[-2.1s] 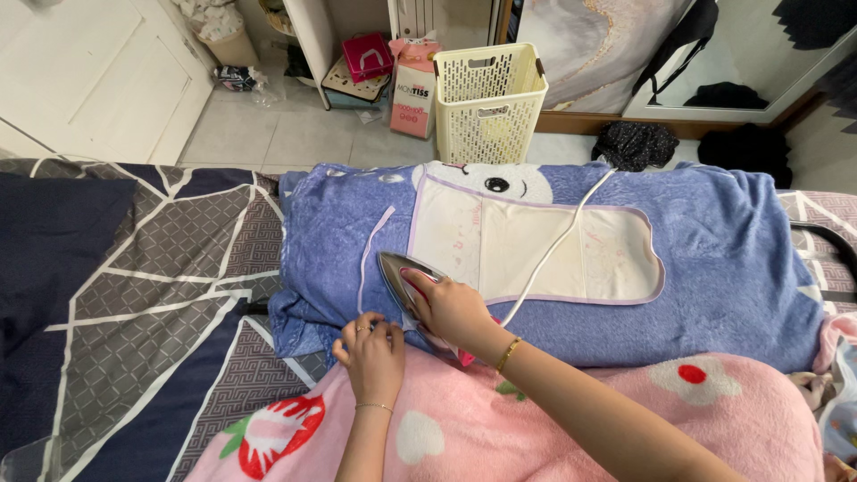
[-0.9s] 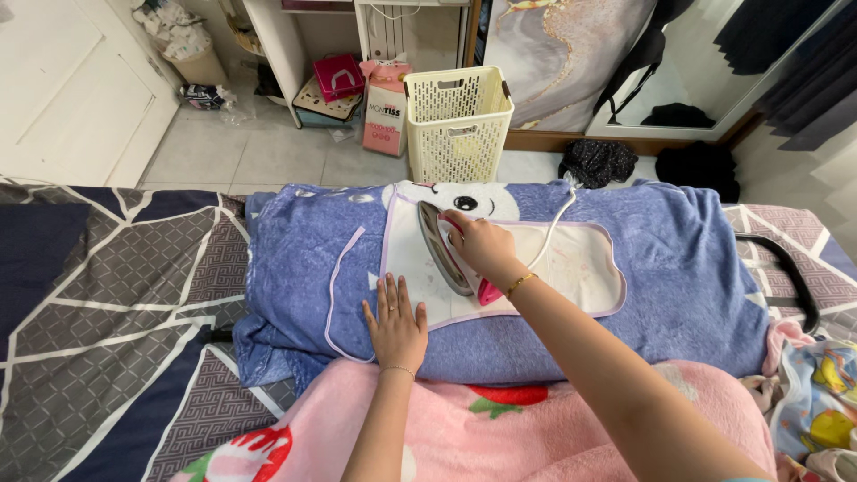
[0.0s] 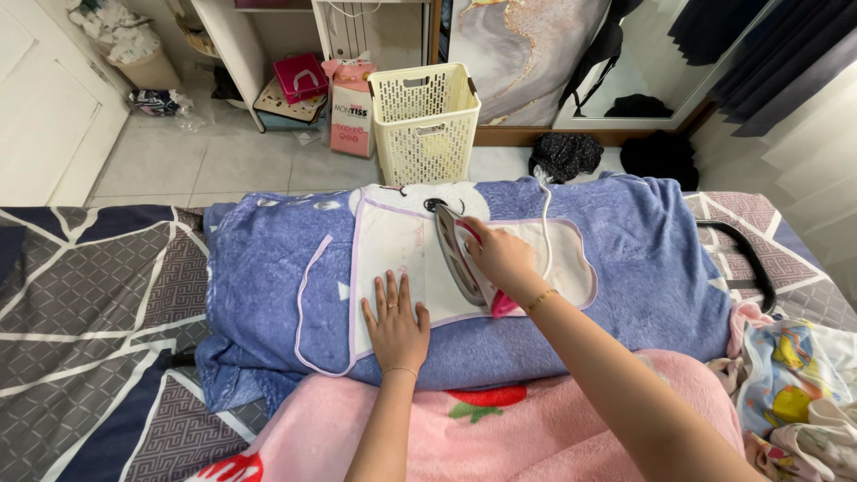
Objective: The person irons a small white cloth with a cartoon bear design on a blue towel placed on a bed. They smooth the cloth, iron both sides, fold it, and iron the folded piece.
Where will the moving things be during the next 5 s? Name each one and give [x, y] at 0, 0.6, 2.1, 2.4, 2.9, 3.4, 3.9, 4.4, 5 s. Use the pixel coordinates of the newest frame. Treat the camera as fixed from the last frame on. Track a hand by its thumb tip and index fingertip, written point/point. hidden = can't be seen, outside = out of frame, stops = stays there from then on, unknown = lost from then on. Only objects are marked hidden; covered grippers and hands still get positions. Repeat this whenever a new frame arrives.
pink and white iron: [475, 262] [500, 257] [643, 268] [640, 260] [652, 260] stops
white bear-print cloth with lilac trim and ties: [458, 268] [458, 268] [458, 268] [458, 268] [469, 271] [458, 207] [456, 200] [474, 278] [471, 280]
left hand: [417, 305]/[401, 274] [416, 304]/[400, 273] [420, 307]/[401, 272] [408, 251]/[411, 223] [396, 220]/[394, 212] [344, 142]/[340, 138] [322, 247]/[319, 244] [362, 367]/[360, 360] [347, 276]/[336, 261]
right hand: [466, 238]/[462, 222] [497, 232]/[493, 214] [652, 240]/[651, 223] [642, 227]/[647, 216] [549, 228]/[543, 218] [563, 172]/[557, 175] [562, 220]/[558, 214] [585, 306]/[581, 297] [437, 321]/[439, 289]

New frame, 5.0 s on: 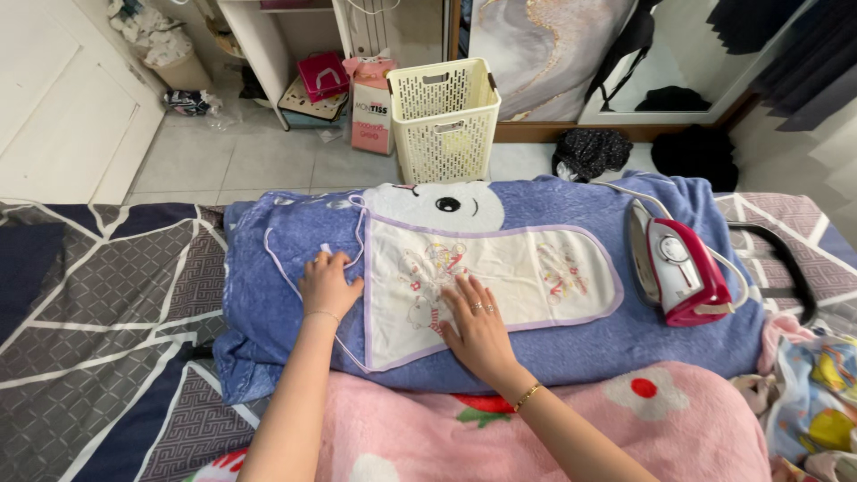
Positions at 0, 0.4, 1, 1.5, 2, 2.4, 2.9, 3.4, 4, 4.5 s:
pink and white iron: [679, 266] [679, 266] [679, 266] [679, 266] [659, 261] [649, 258] [520, 264] [545, 269] [569, 257] [586, 273]
white bear-print cloth with lilac trim and ties: [482, 281] [486, 282] [477, 285] [472, 265] [477, 260] stops
left hand: [357, 276]/[346, 261] [315, 181]/[289, 161] [370, 213]/[363, 220] [367, 195]/[360, 197] [411, 261]/[396, 235] [414, 299]/[398, 268] stops
right hand: [444, 323]/[447, 290] [444, 324]/[444, 293] [559, 226]/[566, 219] [569, 212]/[572, 211] [661, 240]/[675, 212] [652, 239]/[666, 207] [522, 250]/[514, 222] [549, 258]/[540, 228] [578, 238]/[571, 214] [594, 256]/[590, 229]

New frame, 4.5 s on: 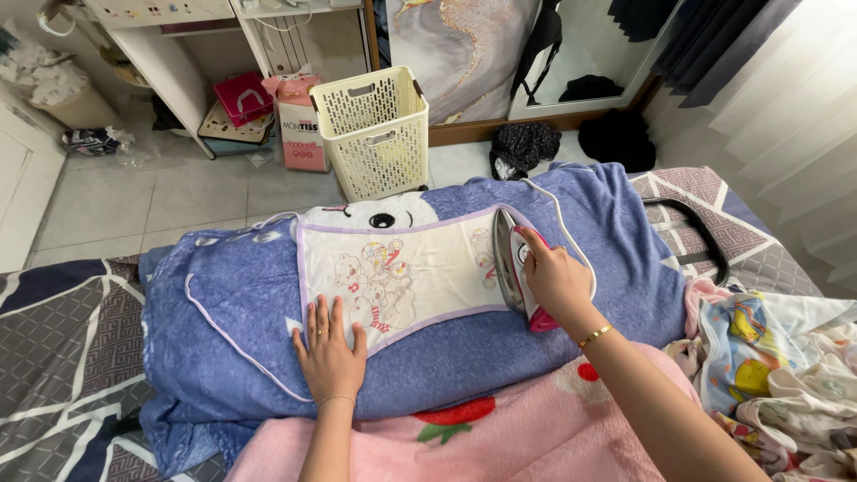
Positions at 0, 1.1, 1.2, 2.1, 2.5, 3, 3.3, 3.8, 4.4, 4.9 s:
pink and white iron: [526, 270] [496, 294] [489, 277] [440, 263] [433, 283] [421, 260] [421, 289] [412, 289] [385, 275] [359, 285]
left hand: [355, 324]/[336, 296] [355, 326]/[335, 298] [354, 326]/[336, 297] [354, 325]/[334, 297] [355, 326]/[334, 297] [357, 325]/[336, 296] [314, 327]/[296, 325] [308, 339]/[304, 346] stops
right hand: [529, 255]/[522, 229] [495, 281]/[491, 258] [487, 261]/[483, 240] [425, 227]/[428, 222] [418, 254]/[419, 245] [401, 223]/[402, 219] [402, 257]/[402, 249] [391, 259]/[394, 253] [363, 241]/[365, 237] [332, 254]/[335, 246]

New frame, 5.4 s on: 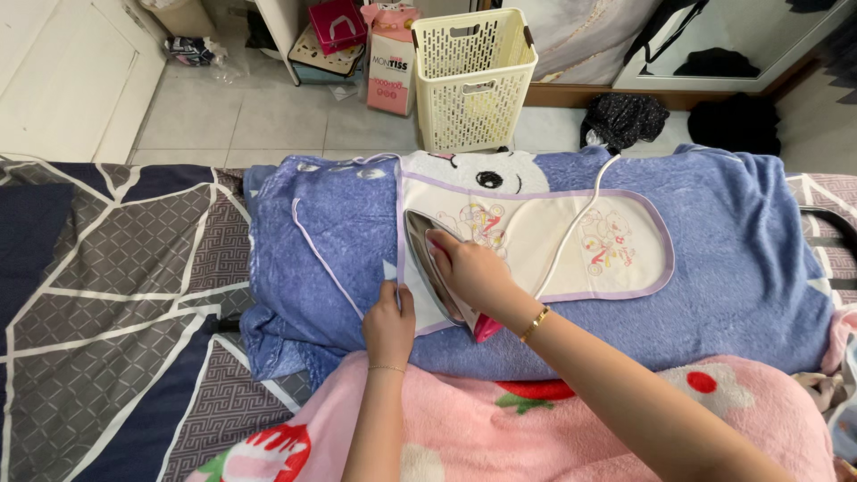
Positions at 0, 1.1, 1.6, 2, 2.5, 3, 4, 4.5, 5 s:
pink and white iron: [451, 277] [423, 276] [417, 315] [434, 296] [530, 247] [573, 269] [513, 230] [511, 269] [511, 229]
left hand: [404, 286]/[400, 292] [399, 334]/[396, 337] [374, 334]/[364, 327] [384, 333]/[364, 323] [452, 273]/[434, 242] [451, 273]/[434, 241] [406, 231]/[389, 230] [397, 196]/[389, 204] [395, 195]/[386, 203]
right hand: [435, 246]/[432, 233] [406, 249]/[404, 236] [398, 300]/[394, 282] [416, 268]/[406, 251] [526, 214]/[523, 206] [569, 239]/[563, 227] [511, 190]/[510, 186] [507, 239]/[505, 224] [506, 194]/[503, 187]

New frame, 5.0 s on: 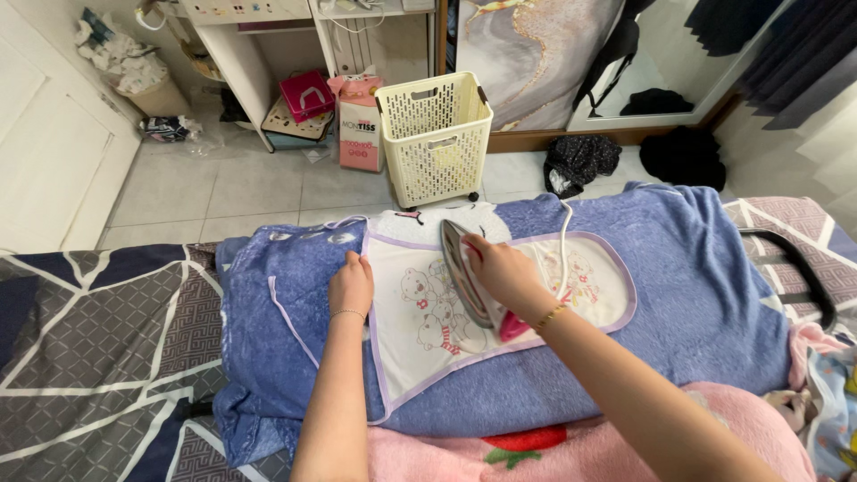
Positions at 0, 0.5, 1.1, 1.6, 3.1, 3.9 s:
pink and white iron: [481, 280] [618, 276] [676, 263] stops
white bear-print cloth with lilac trim and ties: [490, 297] [490, 297] [484, 295] [484, 304] [480, 294] [436, 294]
left hand: [364, 256]/[356, 265] [365, 259]/[355, 266] [365, 259]/[352, 256] [365, 245]/[360, 252] [396, 369]/[377, 349] [477, 267]/[469, 269]
right hand: [469, 249]/[467, 241] [613, 245]/[607, 235] [669, 236]/[661, 223] [572, 249]/[575, 236] [602, 279]/[614, 281] [500, 292]/[506, 285]

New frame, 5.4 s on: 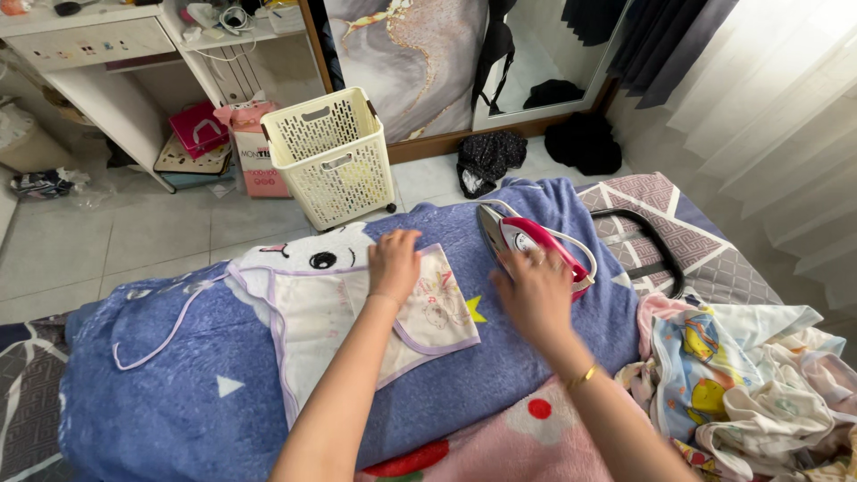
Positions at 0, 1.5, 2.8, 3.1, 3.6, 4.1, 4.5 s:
pink and white iron: [533, 249] [436, 333] [467, 287] [496, 302] [498, 295] [506, 291] [506, 291]
left hand: [418, 254]/[417, 235] [284, 380]/[284, 386] [422, 342]/[414, 310] [415, 354]/[400, 321] [300, 369]/[273, 375] [297, 432]/[293, 441] [317, 424]/[303, 433]
right hand: [496, 277]/[507, 261] [419, 312]/[412, 289] [454, 257]/[451, 243] [486, 274]/[480, 257] [489, 269]/[485, 251] [335, 301]/[334, 290] [278, 300]/[297, 284]

